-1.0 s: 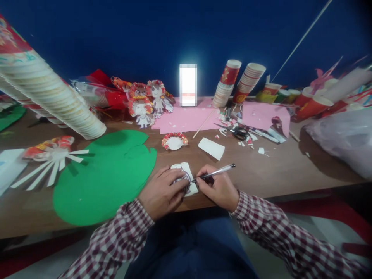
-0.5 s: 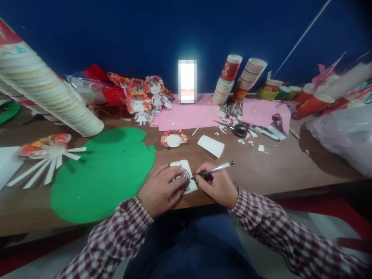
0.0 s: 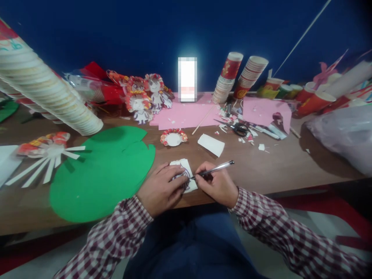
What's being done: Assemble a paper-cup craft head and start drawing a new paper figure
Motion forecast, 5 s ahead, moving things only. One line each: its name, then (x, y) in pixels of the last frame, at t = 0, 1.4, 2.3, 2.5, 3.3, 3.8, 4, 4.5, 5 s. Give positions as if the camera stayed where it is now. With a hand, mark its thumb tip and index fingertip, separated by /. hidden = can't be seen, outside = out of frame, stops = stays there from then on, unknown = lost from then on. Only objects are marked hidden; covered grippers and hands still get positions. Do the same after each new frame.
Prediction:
black and clear pen: (213, 170) (214, 169) (206, 162) stops
right hand: (198, 177)/(198, 177) (199, 177)/(198, 176) (192, 170)/(192, 170) stops

